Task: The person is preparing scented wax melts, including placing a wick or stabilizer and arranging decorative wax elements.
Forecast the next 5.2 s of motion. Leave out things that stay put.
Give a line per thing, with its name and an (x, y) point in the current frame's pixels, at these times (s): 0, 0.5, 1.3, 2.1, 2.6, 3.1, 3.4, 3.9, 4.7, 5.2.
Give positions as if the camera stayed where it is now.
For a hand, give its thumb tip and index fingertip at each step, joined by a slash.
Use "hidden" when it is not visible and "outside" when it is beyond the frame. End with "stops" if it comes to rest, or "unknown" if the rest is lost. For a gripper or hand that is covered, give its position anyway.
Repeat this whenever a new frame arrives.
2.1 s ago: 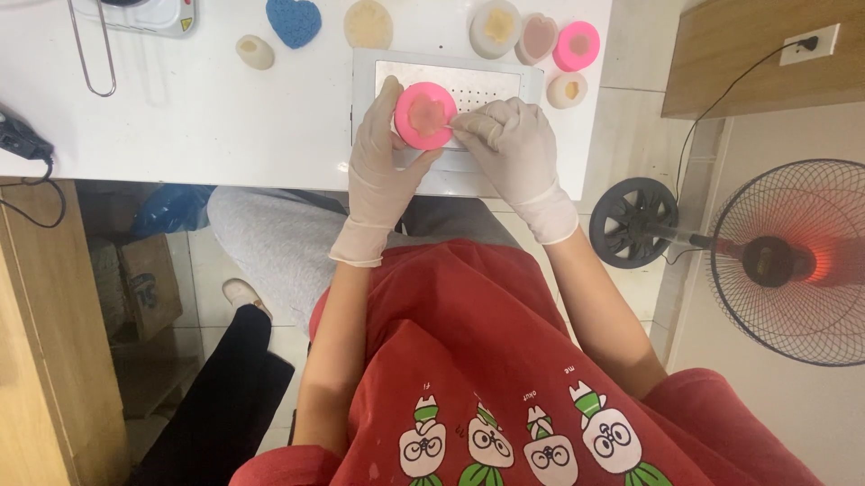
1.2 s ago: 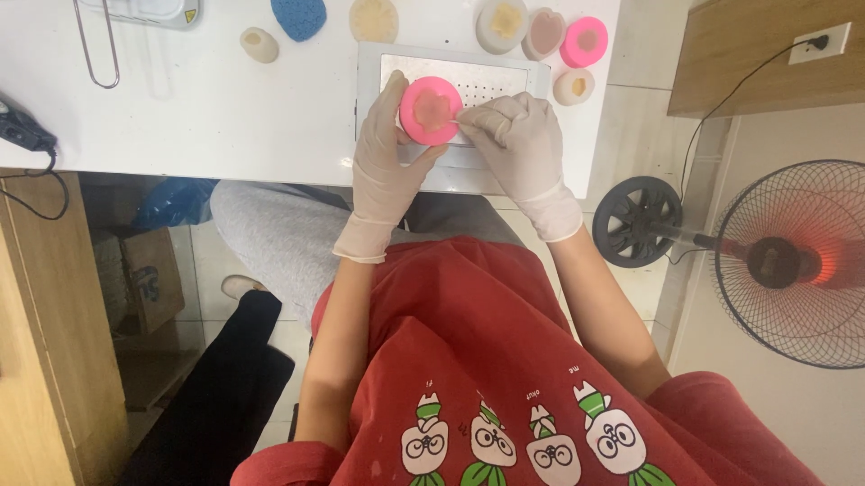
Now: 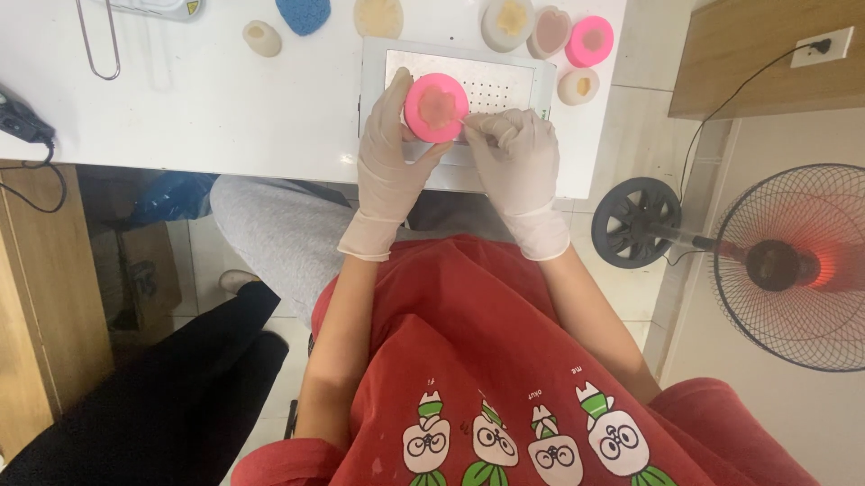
thin white stick: (464, 123) (459, 130) (458, 121) (453, 119) (460, 125) (452, 122) (447, 125) (472, 115) (476, 119) (480, 99)
left hand: (451, 139)/(404, 73) (451, 140)/(405, 74) (453, 139)/(405, 73) (450, 141)/(406, 75) (446, 142)/(430, 104) (443, 135)/(431, 112) (444, 132)/(435, 115) (442, 133)/(434, 121) outside outside
right hand: (470, 132)/(472, 124) (468, 139)/(470, 131) (467, 133)/(469, 126) (461, 129)/(460, 121) (468, 134)/(469, 124) (456, 128)/(459, 118) (454, 132)/(456, 121) (482, 126)/(481, 116) (494, 129)/(496, 121) (497, 111)/(491, 102)

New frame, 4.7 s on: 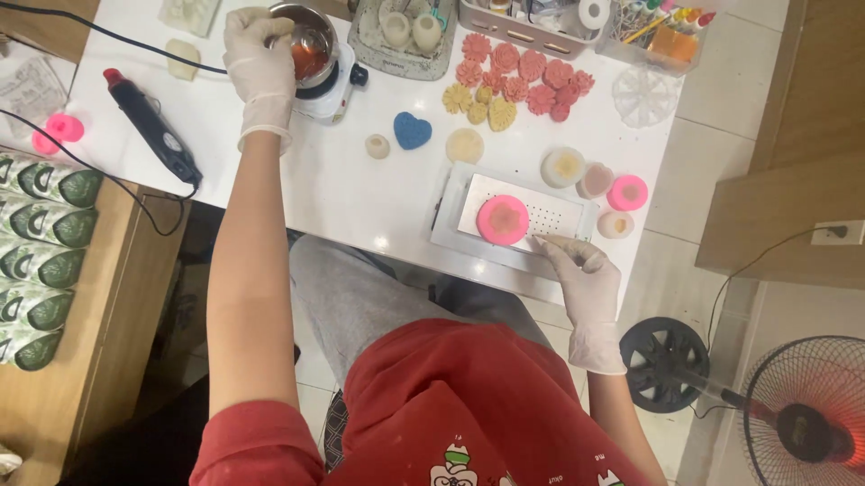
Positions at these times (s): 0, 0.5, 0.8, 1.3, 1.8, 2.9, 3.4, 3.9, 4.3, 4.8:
large round pink silicone mold: (503, 220) (503, 220) (510, 218) (510, 220) (507, 207) (511, 203) (511, 203) (512, 205) (516, 215) (524, 215)
thin white stick: (534, 238) (541, 224) (543, 220) (540, 227) (546, 224) (529, 214) (528, 217) (541, 216) (547, 219) (541, 226)
left hand: (287, 31)/(282, 24) (369, 62)/(350, 32) (515, 260)/(501, 181) (518, 251)/(502, 183) (502, 234)/(515, 168) (515, 237)/(524, 163) (513, 237)/(522, 163) (510, 236)/(523, 162) (527, 245)/(516, 171) (533, 235)/(526, 193)
right hand: (547, 248)/(549, 243) (553, 235)/(548, 228) (550, 228)/(547, 218) (547, 234)/(545, 226) (554, 231)/(554, 221) (537, 225)/(533, 215) (540, 228)/(534, 219) (544, 223)/(548, 216) (565, 231)/(553, 220) (552, 237)/(544, 226)

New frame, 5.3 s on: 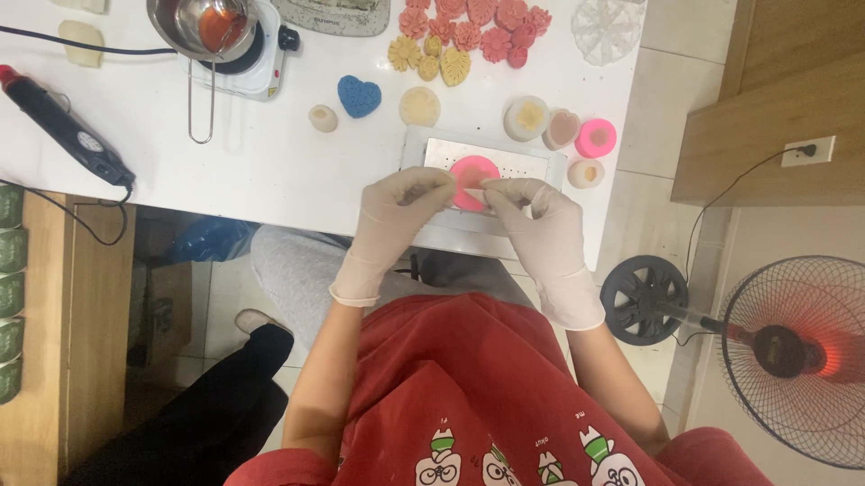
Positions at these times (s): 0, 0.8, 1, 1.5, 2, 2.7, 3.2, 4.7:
thin white stick: (476, 188) (528, 184) (521, 183) (516, 182) (506, 167) (504, 176) (500, 177) (499, 156)
left hand: (447, 191)/(453, 181) outside (258, 9)/outside (466, 204)/(487, 137) (486, 211)/(465, 138) (476, 208)/(442, 140) (461, 216)/(441, 162) (480, 199)/(408, 144)
right hand: (492, 196)/(485, 186) (545, 196)/(543, 186) (539, 195)/(533, 184) (522, 190)/(513, 186) (518, 172)/(506, 170) (512, 185)/(512, 183) (511, 187)/(509, 183) (505, 163)/(509, 159)

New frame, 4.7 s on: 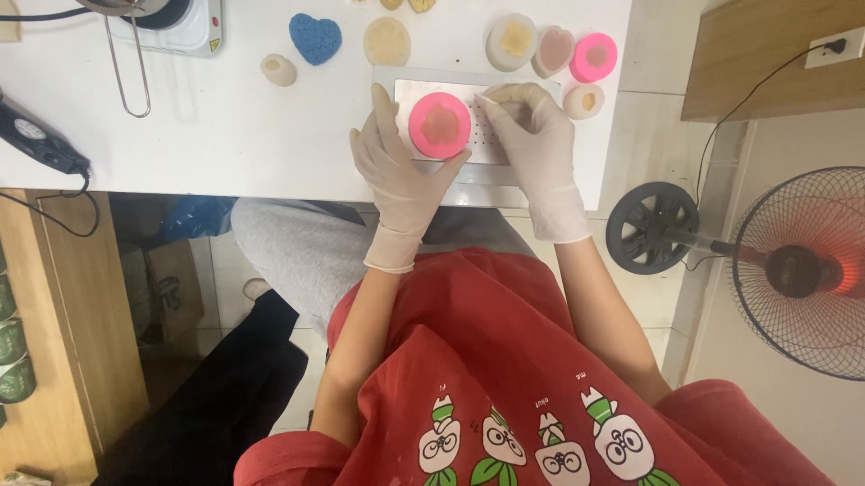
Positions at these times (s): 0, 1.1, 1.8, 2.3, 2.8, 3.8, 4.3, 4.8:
thin white stick: (478, 97) (467, 132) (469, 140) (476, 139) (481, 136) (484, 155) (475, 127) (478, 138)
left hand: (464, 150)/(371, 96) (462, 152)/(404, 96) (461, 152)/(404, 96) (450, 161)/(420, 77) (470, 156)/(422, 103) (445, 178)/(450, 165) (451, 197)/(458, 190) (453, 197)/(462, 191)
right hand: (486, 105)/(490, 99) (477, 139)/(476, 129) (477, 145)/(477, 138) (485, 145)/(485, 138) (494, 145)/(497, 146) (501, 164)/(498, 154) (485, 135)/(478, 123) (487, 145)/(484, 134)

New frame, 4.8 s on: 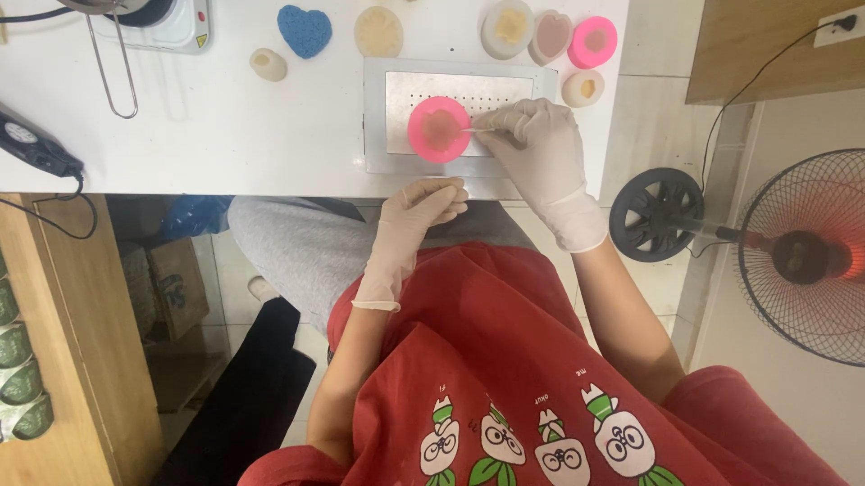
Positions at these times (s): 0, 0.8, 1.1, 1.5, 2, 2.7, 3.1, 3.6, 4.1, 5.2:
thin white stick: (472, 130) (478, 133) (478, 134) (476, 138) (468, 149) (473, 135) (468, 141) (474, 131) (468, 144) (469, 147)
left hand: (448, 190)/(457, 184) (431, 165)/(460, 161) (420, 152)/(462, 159) (414, 148)/(462, 160) (411, 147)/(461, 158) (405, 145)/(464, 158) (405, 145)/(461, 160) (403, 147)/(462, 158) (404, 146)/(463, 158) (388, 131)/(462, 161)
right hand: (481, 137)/(478, 125) (483, 140)/(483, 132) (483, 140)/(483, 130) (480, 142)/(482, 135) (474, 155)/(480, 146) (484, 142)/(483, 130) (478, 149)/(478, 140) (482, 140)/(486, 130) (476, 149)/(476, 139) (474, 152)/(476, 140)

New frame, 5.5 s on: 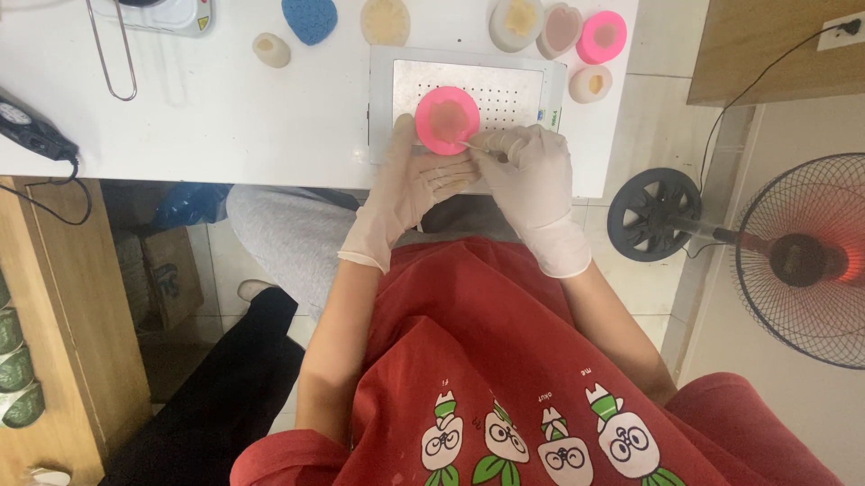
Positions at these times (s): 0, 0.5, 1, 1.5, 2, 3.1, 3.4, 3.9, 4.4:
thin white stick: (469, 146) (462, 158) (470, 155) (481, 146) (472, 139) (391, 94) (283, 125) (299, 115) outside
left hand: (398, 114)/(464, 155) (406, 119)/(463, 153) (446, 134)/(457, 161) (382, 143)/(401, 160) outside (182, 42)/outside (232, 243)/(212, 208) (215, 264)/(172, 242) (79, 65)/outside
right hand: (475, 152)/(477, 143) (475, 168)/(473, 158) (487, 162)/(485, 151) (496, 158)/(496, 143) (490, 153)/(501, 148) (410, 97)/(388, 104) (310, 133)/(293, 129) (321, 120)/(311, 111) outside

